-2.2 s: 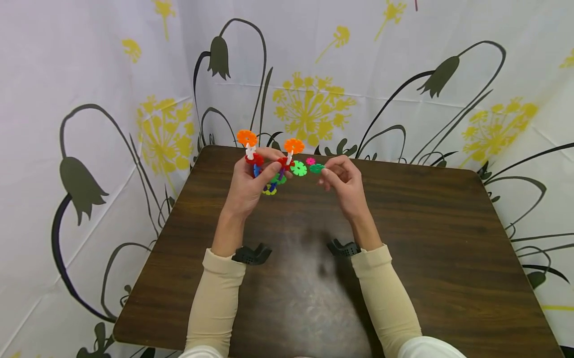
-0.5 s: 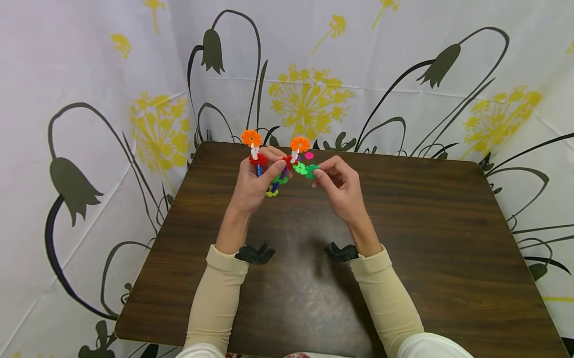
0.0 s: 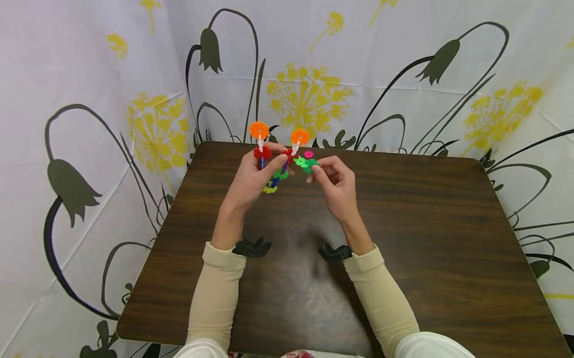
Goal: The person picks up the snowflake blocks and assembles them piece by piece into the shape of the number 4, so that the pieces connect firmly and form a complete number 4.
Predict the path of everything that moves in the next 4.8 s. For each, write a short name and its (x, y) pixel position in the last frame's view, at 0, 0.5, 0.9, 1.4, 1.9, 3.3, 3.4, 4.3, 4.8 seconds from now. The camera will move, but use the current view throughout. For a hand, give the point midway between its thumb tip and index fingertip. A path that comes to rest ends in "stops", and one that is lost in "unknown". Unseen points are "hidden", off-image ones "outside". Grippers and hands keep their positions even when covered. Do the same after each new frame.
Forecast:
multicolored snowflake block assembly: (277, 163) (279, 163) (276, 163) (269, 160) (268, 165) (270, 167) (271, 166) (263, 155) (259, 153)
dark green snowflake block: (310, 167) (310, 169) (307, 167) (301, 162) (301, 173) (304, 174) (305, 173) (297, 153) (293, 147)
pink snowflake block: (309, 154) (309, 154) (309, 154) (309, 154) (309, 154) (305, 159) (305, 159) (287, 183) (274, 187)
left hand: (276, 156) (279, 157) (276, 157) (271, 155) (267, 162) (269, 162) (270, 161) (260, 147) (255, 143)
right hand: (302, 169) (301, 170) (293, 173) (297, 172) (298, 154) (299, 163) (298, 161) (266, 175) (250, 184)

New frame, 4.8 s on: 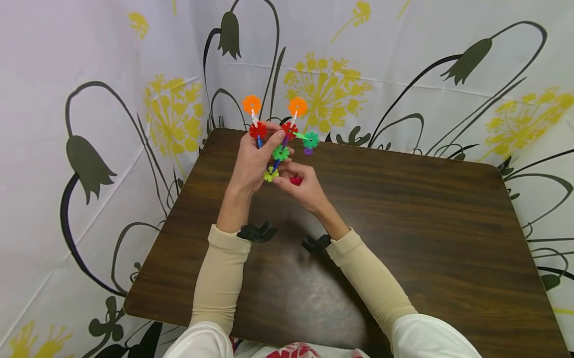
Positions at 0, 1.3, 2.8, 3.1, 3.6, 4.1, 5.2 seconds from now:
multicolored snowflake block assembly: (275, 144) (279, 147) (278, 149) (282, 149) (295, 136) (301, 132) (306, 132)
pink snowflake block: (296, 180) (299, 177) (331, 155) (329, 152) (317, 130) (310, 134) hidden
left hand: (272, 134) (277, 142) (278, 141) (282, 143) (289, 140) (293, 139) (294, 140)
right hand: (264, 175) (271, 175) (321, 145) (320, 145) (309, 132) (306, 139) (307, 133)

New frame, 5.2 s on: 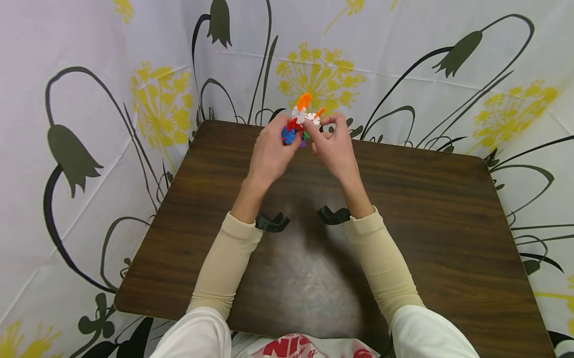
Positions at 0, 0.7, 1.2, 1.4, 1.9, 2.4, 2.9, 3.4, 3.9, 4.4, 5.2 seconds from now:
multicolored snowflake block assembly: (300, 124) (296, 132) (296, 132) (299, 135) (295, 135) (287, 130) (275, 131) (273, 132) (271, 133) (280, 134) (286, 135)
dark green snowflake block: (306, 136) hidden hidden hidden hidden (297, 140) (290, 143) (289, 146) (288, 150) (296, 151) (297, 158)
pink snowflake block: hidden hidden hidden (302, 122) (298, 124) (293, 127) (283, 127) (279, 128) (277, 129) (285, 129) (292, 132)
purple snowflake block: (303, 144) (303, 144) (303, 144) (303, 144) (303, 144) (303, 144) (303, 144) (303, 144) (300, 146) (301, 143) (323, 120)
left hand: (288, 133) (286, 138) (287, 134) (287, 135) (285, 138) (275, 133) (265, 133) (264, 137) (263, 139) (271, 138) (276, 141)
right hand: (301, 125) (290, 130) (295, 126) (295, 126) (290, 134) (309, 134) (296, 144) (289, 145) (290, 149) (294, 146) (314, 122)

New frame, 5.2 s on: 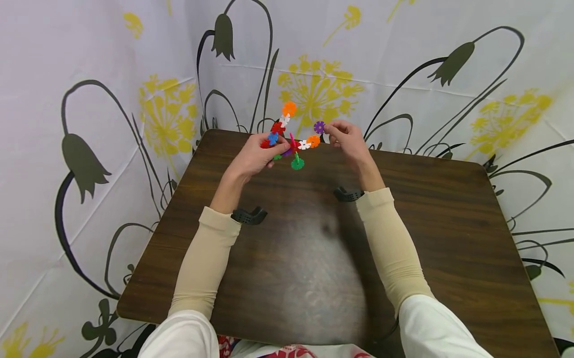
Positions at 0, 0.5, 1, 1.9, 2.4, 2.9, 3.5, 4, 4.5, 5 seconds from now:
multicolored snowflake block assembly: (286, 142) (291, 144) (298, 147) (296, 148) (294, 147) (293, 145) (311, 151) (321, 158) (324, 170) (324, 177)
dark green snowflake block: (297, 164) (302, 168) (308, 173) (308, 173) (307, 171) (308, 168) (324, 172) (332, 182) (333, 192) (332, 197)
pink snowflake block: (292, 139) (300, 144) (308, 145) (307, 146) (305, 144) (304, 142) (318, 147) (328, 155) (330, 166) (329, 175)
purple snowflake block: (319, 127) (315, 127) (308, 135) (305, 135) (303, 134) (301, 130) (316, 136) (327, 146) (330, 157) (329, 167)
left hand: (277, 148) (282, 150) (290, 154) (290, 154) (289, 152) (288, 147) (304, 147) (306, 149) (310, 155) (309, 163)
right hand: (313, 129) (309, 127) (304, 134) (294, 135) (291, 134) (291, 129) (315, 152) (322, 163) (323, 171) (322, 177)

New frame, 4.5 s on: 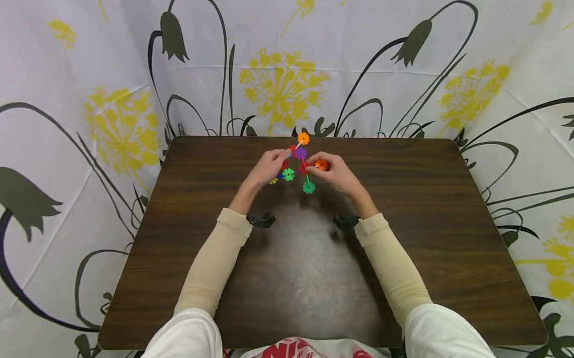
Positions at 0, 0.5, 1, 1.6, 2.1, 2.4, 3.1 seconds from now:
purple snowflake block: (300, 153) (303, 163) (303, 165) (304, 166) (304, 166) (303, 164) (303, 159)
left hand: (281, 152) (282, 161) (282, 161) (269, 169) (265, 179) (265, 178) (265, 172)
right hand: (296, 168) (297, 174) (296, 174) (311, 171) (311, 177) (310, 175) (307, 171)

